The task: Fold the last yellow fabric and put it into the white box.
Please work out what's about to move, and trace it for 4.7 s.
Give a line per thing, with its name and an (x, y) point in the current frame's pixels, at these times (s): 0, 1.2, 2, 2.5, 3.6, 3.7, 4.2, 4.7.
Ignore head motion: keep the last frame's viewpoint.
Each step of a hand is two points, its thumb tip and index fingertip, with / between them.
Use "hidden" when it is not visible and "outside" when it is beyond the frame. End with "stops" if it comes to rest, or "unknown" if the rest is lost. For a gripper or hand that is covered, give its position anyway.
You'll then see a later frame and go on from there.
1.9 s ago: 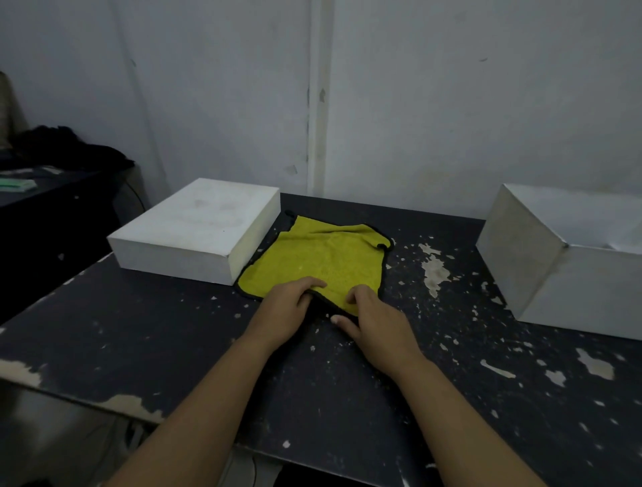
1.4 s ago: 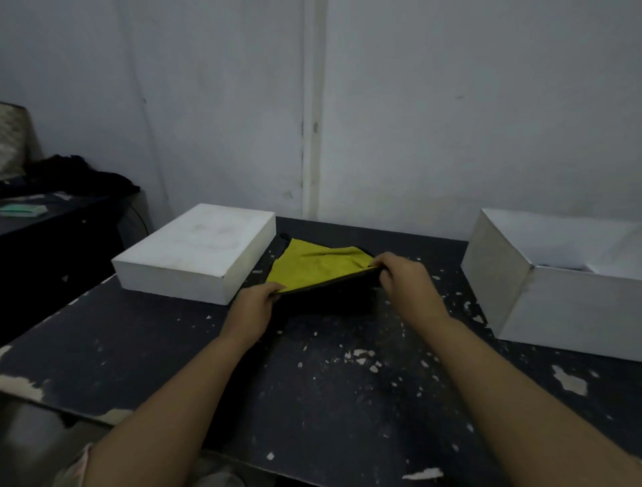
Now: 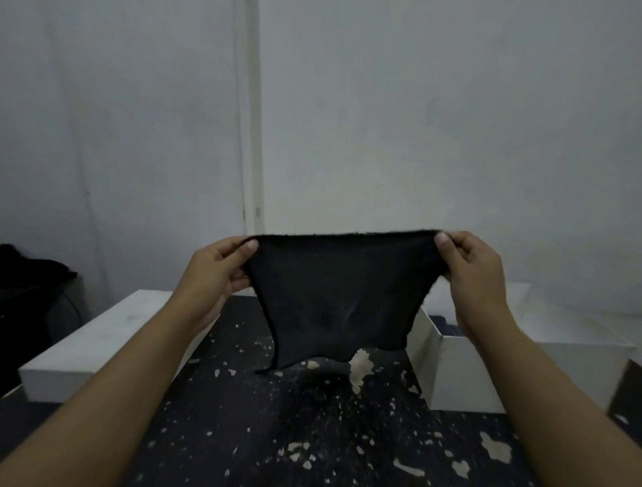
yellow and dark grey cloth: (343, 296) (336, 430) (327, 431) (323, 428) (306, 418) (302, 419) (299, 424) (303, 429)
left hand: (254, 243)/(266, 238) (283, 379)/(280, 382) (358, 385)/(376, 372) (394, 397)/(408, 399) (264, 375)/(280, 374) (256, 381)/(273, 381) (272, 392)/(273, 392) (279, 379)/(283, 369)
right hand: (438, 233)/(429, 242) (395, 390)/(402, 389) (400, 429)/(419, 429) (404, 445)/(422, 444) (281, 448)/(269, 439) (272, 457)/(261, 452) (253, 473)/(247, 460) (327, 376)/(324, 369)

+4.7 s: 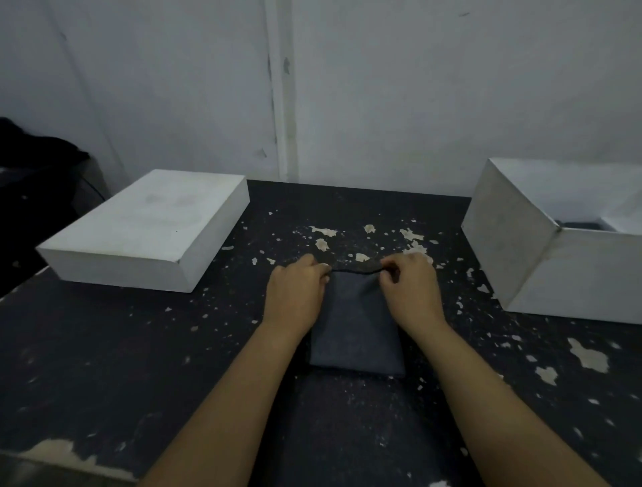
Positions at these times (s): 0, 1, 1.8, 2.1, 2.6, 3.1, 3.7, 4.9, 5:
yellow and dark grey cloth: (356, 321) (368, 297) (375, 314) (376, 309) (374, 311) (379, 299) (428, 283) (559, 200) (556, 209)
left hand: (327, 270)/(331, 259) (325, 269)/(333, 258) (337, 314)/(343, 313) (371, 290)/(374, 261) (365, 306)/(361, 272) (370, 279)/(373, 276) (399, 265)/(400, 231) (537, 194)/(531, 163) (537, 193)/(529, 164)
right hand: (385, 269)/(380, 261) (407, 264)/(395, 255) (405, 316)/(397, 318) (377, 301)/(376, 265) (380, 303)/(380, 275) (401, 265)/(399, 249) (438, 268)/(426, 251) (559, 204)/(538, 178) (557, 213)/(534, 188)

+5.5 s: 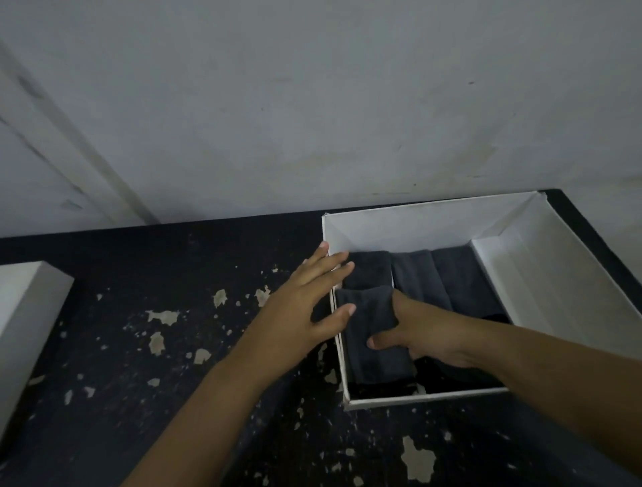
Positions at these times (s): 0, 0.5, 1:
right hand: (360, 348)/(358, 297) (377, 360)/(343, 305) (364, 336)/(344, 304)

